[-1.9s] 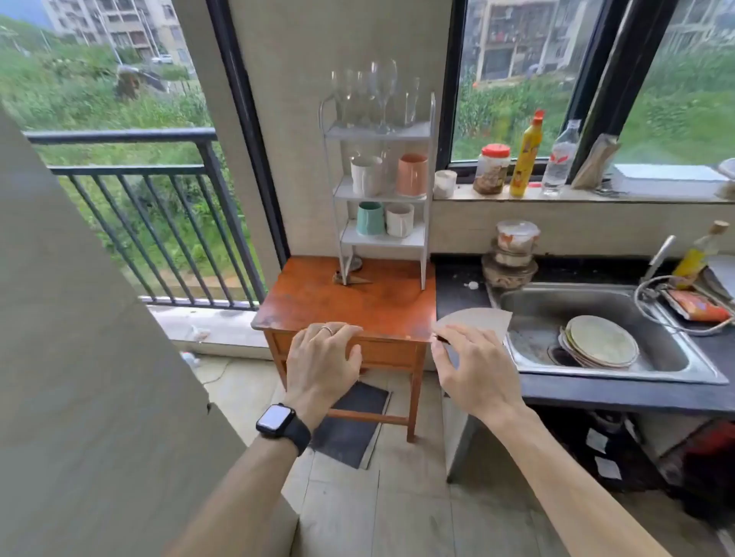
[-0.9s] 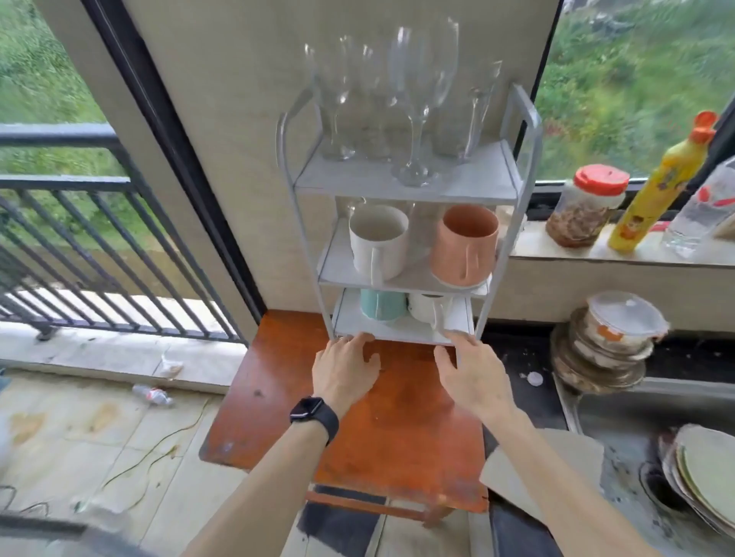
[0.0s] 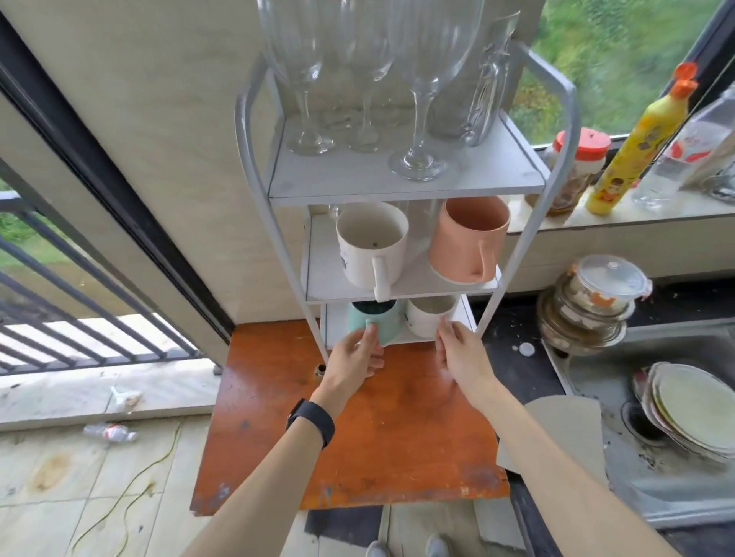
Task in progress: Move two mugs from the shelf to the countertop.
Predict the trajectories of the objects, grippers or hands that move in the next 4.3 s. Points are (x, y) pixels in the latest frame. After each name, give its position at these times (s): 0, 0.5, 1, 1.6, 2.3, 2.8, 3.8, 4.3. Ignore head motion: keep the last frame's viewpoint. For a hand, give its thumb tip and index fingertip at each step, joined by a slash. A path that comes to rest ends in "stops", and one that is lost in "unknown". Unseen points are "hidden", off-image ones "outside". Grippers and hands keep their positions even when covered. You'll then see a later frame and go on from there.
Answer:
teal mug: (374, 319) (498, 402) outside hidden hidden hidden hidden hidden
small off-white mug: (431, 315) (576, 434) outside hidden hidden hidden hidden hidden
left hand: (374, 323)/(380, 338) (494, 426)/(494, 445) outside unknown
right hand: (442, 317)/(439, 346) (588, 471)/(575, 503) outside unknown

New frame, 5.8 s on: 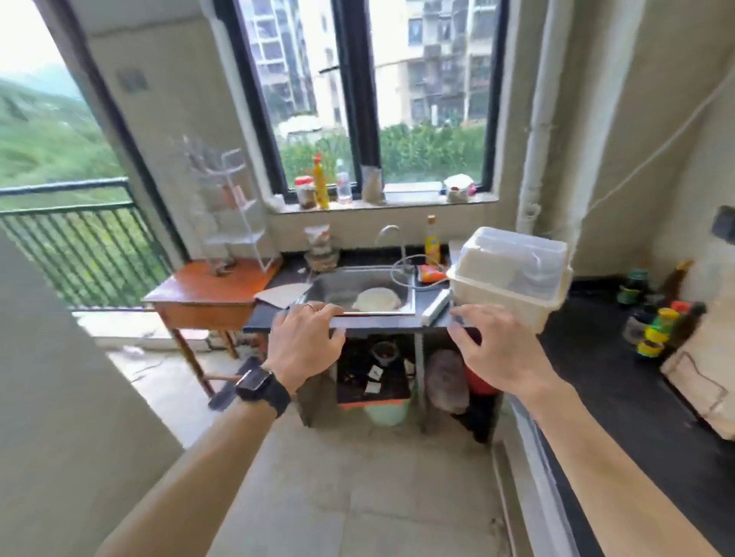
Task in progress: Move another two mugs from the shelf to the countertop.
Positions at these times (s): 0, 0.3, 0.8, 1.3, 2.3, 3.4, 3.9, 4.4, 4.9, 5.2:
wide white mug: hidden (212, 199) (212, 199) (212, 199) (212, 199) (197, 204) (237, 212) (270, 244) (343, 321) (465, 398)
salmon pink mug: (231, 196) (231, 196) (231, 196) (231, 196) (231, 196) (206, 200) (238, 214) (273, 264) (331, 369) (449, 472)
left hand: (343, 328)/(341, 308) (162, 313)/(162, 296) (76, 255)/(80, 241) (130, 221)/(133, 214) (200, 204)/(203, 205) (186, 206)/(197, 214) (229, 221)/(235, 228) (279, 264)/(282, 276) (362, 360)/(357, 379) (479, 443)/(476, 472)
right hand: (453, 324)/(450, 312) (240, 293)/(241, 275) (126, 249)/(133, 239) (169, 215)/(173, 210) (216, 200)/(227, 200) (213, 206)/(205, 215) (245, 225)/(237, 237) (287, 289)/(272, 302) (352, 417)/(332, 425) (477, 552)/(456, 535)

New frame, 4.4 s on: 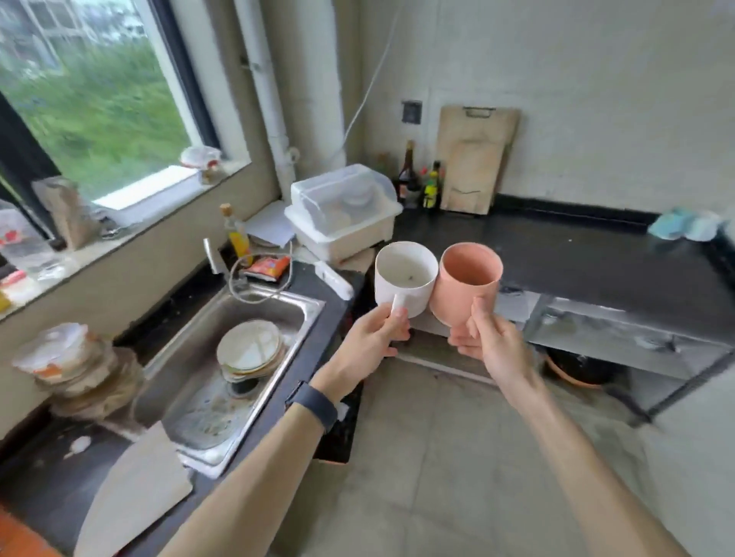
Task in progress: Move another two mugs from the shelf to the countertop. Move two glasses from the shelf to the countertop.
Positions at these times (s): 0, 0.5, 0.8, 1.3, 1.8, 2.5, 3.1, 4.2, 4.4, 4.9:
wide white mug: (405, 279) (646, 205) (697, 175) outside outside (705, 215) (695, 219) outside hidden hidden
salmon pink mug: (465, 284) (705, 223) outside outside outside (733, 224) (725, 221) outside hidden hidden
left hand: (404, 306)/(415, 318) (625, 238)/(616, 261) (675, 205)/(667, 226) (731, 206)/(729, 219) (726, 223)/(721, 235) (692, 242)/(696, 247) (687, 248)/(687, 251) (621, 167)/(599, 158) (601, 176)/(573, 166) (629, 282)/(591, 264)
right hand: (479, 300)/(475, 339) (702, 244)/(680, 278) outside/(725, 234) outside outside (726, 247)/(709, 255) (717, 249)/(707, 255) (649, 161)/(637, 160) (620, 163)/(602, 157) (607, 220)/(579, 210)

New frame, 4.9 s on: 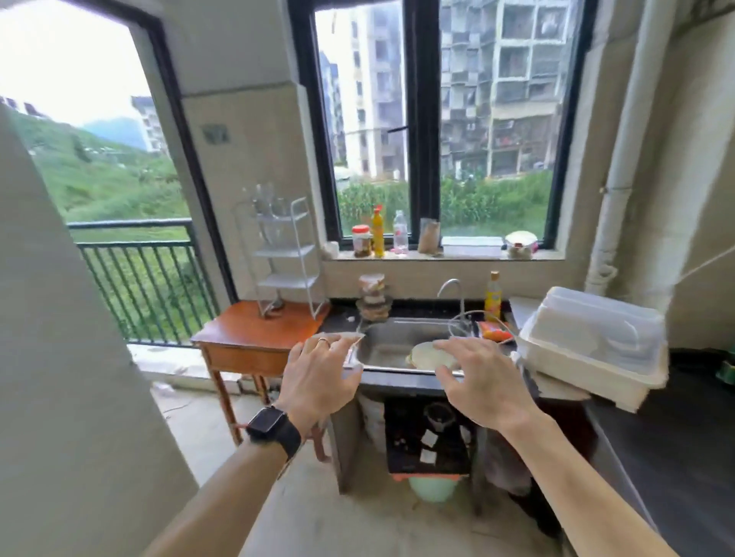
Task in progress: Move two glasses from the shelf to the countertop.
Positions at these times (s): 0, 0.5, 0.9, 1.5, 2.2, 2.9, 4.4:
ribbed glass cup: hidden hidden hidden (266, 239) (266, 239) (261, 237) (320, 277)
smooth clear glass mug: hidden hidden hidden (287, 241) (287, 241) (281, 243) (325, 294)
left hand: (361, 364)/(358, 332) (207, 299)/(209, 279) (204, 274)/(205, 261) (227, 251)/(231, 244) (264, 241)/(262, 235) (258, 238)/(258, 241) (311, 281)/(307, 290)
right hand: (439, 364)/(434, 341) (260, 304)/(263, 288) (241, 276)/(246, 269) (250, 251)/(254, 246) (273, 238)/(278, 234) (272, 238)/(274, 242) (313, 286)/(305, 295)

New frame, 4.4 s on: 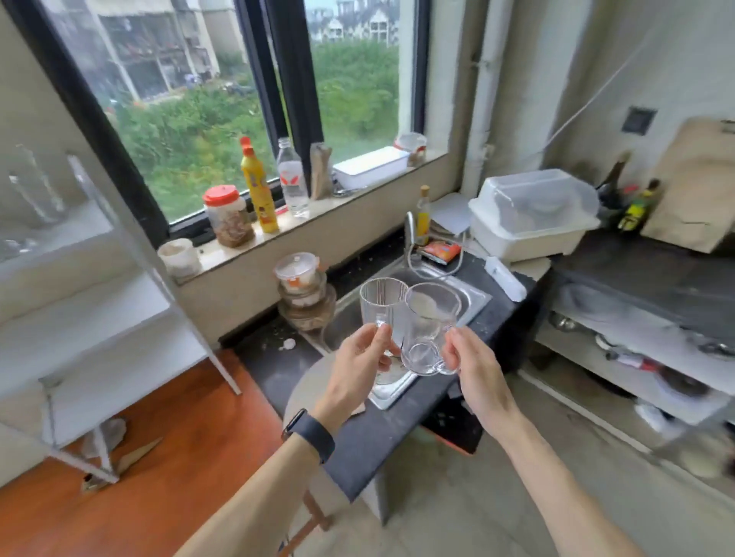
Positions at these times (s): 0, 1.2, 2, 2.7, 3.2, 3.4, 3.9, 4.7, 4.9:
ribbed glass cup: (384, 308) outside outside outside outside outside stops
smooth clear glass mug: (428, 328) outside outside outside outside outside outside outside outside
left hand: (386, 326)/(393, 349) outside outside outside outside outside outside outside outside
right hand: (452, 331)/(457, 359) outside outside outside outside outside outside outside outside

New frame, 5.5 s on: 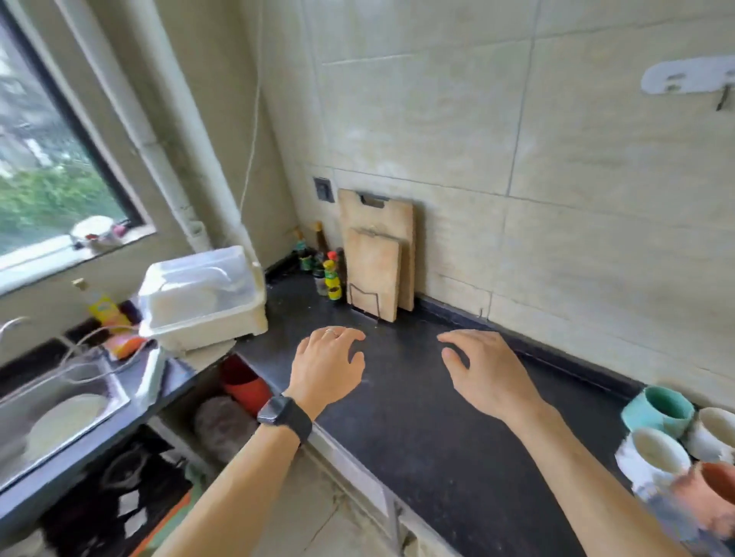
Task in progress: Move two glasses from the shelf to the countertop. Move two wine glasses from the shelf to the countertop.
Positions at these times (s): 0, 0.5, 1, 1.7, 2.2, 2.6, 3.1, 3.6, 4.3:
left hand: (358, 352)/(363, 332) outside unknown
right hand: (450, 348)/(438, 336) outside unknown

